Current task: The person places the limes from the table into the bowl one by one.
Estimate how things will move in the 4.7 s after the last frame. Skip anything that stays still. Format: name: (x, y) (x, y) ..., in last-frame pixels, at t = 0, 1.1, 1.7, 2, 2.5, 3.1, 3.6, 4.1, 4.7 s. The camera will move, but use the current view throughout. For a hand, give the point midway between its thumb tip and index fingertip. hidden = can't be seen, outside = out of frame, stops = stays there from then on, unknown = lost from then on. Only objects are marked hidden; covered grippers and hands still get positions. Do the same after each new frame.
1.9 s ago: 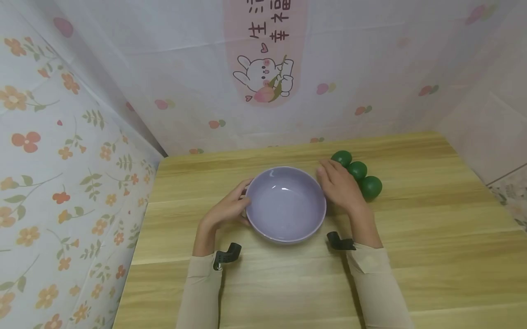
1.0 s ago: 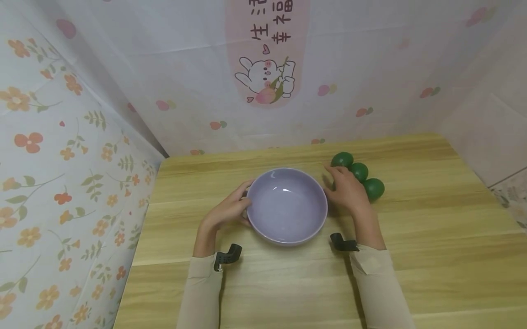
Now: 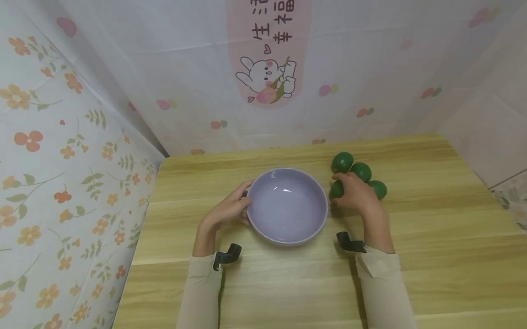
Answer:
green lime: (338, 190) (337, 188) (335, 186) (334, 184) (334, 181) (336, 176) (336, 173) (333, 171) (331, 170)
right hand: (337, 190) (337, 188) (334, 186) (334, 183) (334, 179) (336, 174) (336, 171) (334, 170) (332, 169)

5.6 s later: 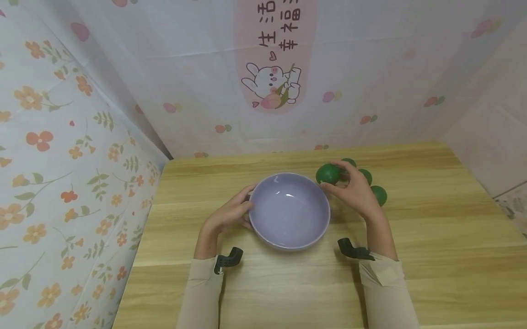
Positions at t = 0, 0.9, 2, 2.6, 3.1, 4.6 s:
green lime: (329, 175) (327, 175) (322, 178) (319, 180) (319, 182) (305, 185)
right hand: (329, 173) (327, 174) (324, 177) (322, 180) (321, 182) (306, 186)

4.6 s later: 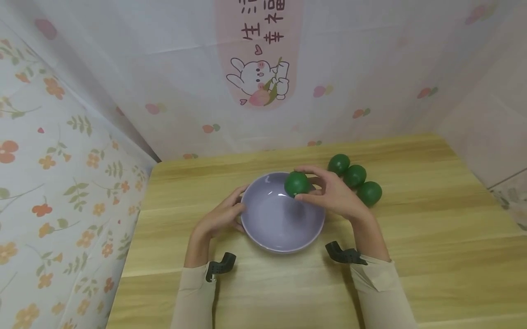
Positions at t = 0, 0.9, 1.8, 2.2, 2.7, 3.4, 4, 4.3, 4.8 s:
green lime: (297, 185) (292, 189) (293, 191) (294, 191) (290, 194) (283, 200) (289, 213) stops
right hand: (298, 185) (293, 190) (292, 193) (293, 194) (289, 196) (281, 202) (281, 197) (283, 195) (284, 193)

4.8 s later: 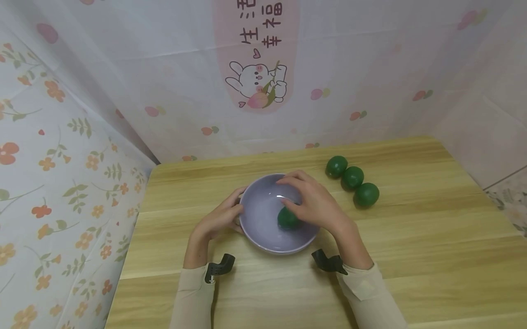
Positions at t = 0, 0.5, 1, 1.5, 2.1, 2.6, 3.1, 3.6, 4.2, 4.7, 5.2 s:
right hand: (282, 194) (285, 189) (288, 188) (291, 183) (299, 180) (301, 180) (302, 180) (303, 180) stops

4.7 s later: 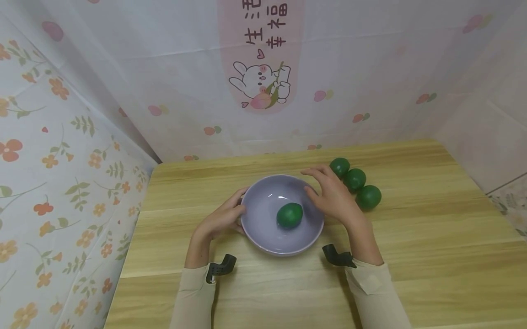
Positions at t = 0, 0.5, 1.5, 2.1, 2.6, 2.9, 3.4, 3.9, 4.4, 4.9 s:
right hand: (307, 181) (309, 180) (318, 179) (321, 179) (322, 178) (323, 178) (325, 178) (326, 178) (330, 177) (334, 178)

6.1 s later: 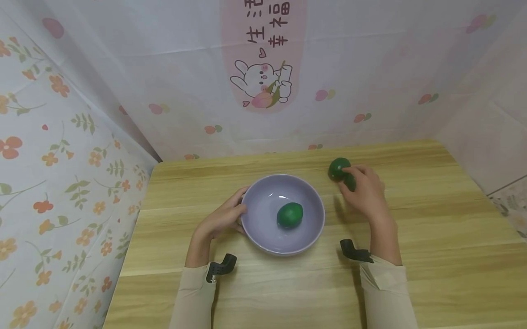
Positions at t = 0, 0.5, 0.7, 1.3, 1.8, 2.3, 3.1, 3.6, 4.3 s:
green lime: (374, 196) (374, 196) (374, 196) (374, 196) (369, 192) (370, 192) (373, 190) (373, 187) (370, 183)
right hand: (345, 178) (353, 180) (354, 181) (367, 184) (370, 190) (371, 190) (372, 188) (372, 186) (370, 180)

